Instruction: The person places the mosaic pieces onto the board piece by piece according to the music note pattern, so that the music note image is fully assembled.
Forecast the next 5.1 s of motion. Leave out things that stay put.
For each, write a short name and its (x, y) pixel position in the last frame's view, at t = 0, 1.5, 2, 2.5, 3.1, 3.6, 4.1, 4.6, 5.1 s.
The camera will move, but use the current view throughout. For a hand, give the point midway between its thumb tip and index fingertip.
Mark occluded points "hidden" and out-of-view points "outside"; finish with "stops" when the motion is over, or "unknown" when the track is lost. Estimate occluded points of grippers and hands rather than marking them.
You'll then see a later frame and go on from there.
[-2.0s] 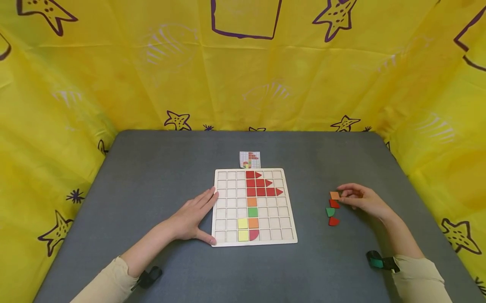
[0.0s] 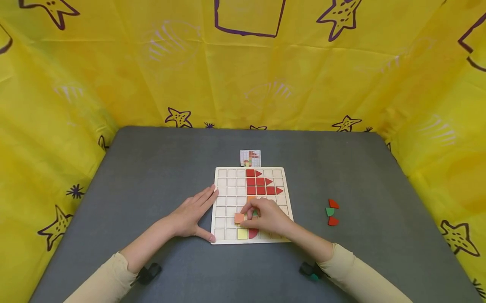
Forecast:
green quarter-circle mosaic tile: (330, 211) (330, 211) (329, 212) (327, 210) (318, 207) (306, 200) (268, 210) (237, 229) (232, 233)
right hand: (239, 222) (283, 201) (327, 208) (328, 213) (319, 210) (307, 202) (270, 213) (237, 235) (231, 238)

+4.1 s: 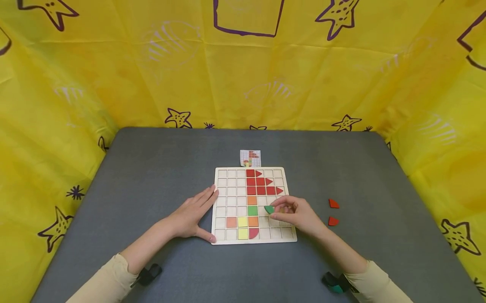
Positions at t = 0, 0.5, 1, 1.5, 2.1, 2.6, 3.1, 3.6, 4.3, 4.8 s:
green quarter-circle mosaic tile: (269, 210) (237, 229) (232, 233) stops
red quarter-circle mosaic tile: (333, 204) (333, 204) (333, 204) (333, 204) (333, 204) (333, 204) (333, 203) (333, 203) (334, 203) (316, 196)
right hand: (270, 213) (237, 235) (232, 238) (230, 236) (233, 233) (260, 211) (300, 201) (332, 203) (332, 205) (314, 199)

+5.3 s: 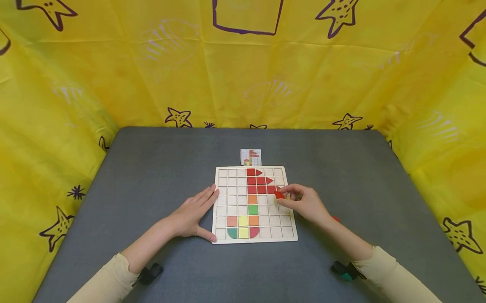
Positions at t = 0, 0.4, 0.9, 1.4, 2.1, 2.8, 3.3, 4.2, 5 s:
red quarter-circle mosaic tile: (279, 195) (255, 202) (242, 210) stops
red quarter-circle mosaic tile: (336, 219) (336, 219) (336, 219) (336, 219) (336, 219) (336, 219) (335, 219) (334, 221) (318, 210)
right hand: (276, 198) (251, 206) (239, 214) (238, 213) (237, 213) (243, 206) (288, 199) (334, 221) (319, 215)

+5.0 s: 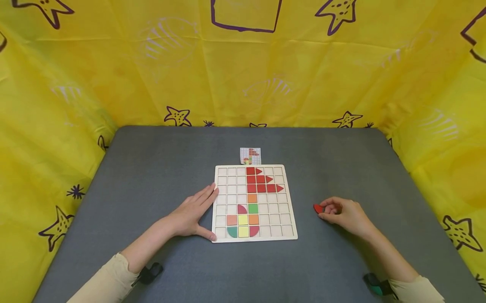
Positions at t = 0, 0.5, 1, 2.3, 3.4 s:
red quarter-circle mosaic tile: (318, 209) (296, 200) (257, 201) (232, 210) hidden
right hand: (319, 214) (296, 204) (256, 204) (233, 215) unknown

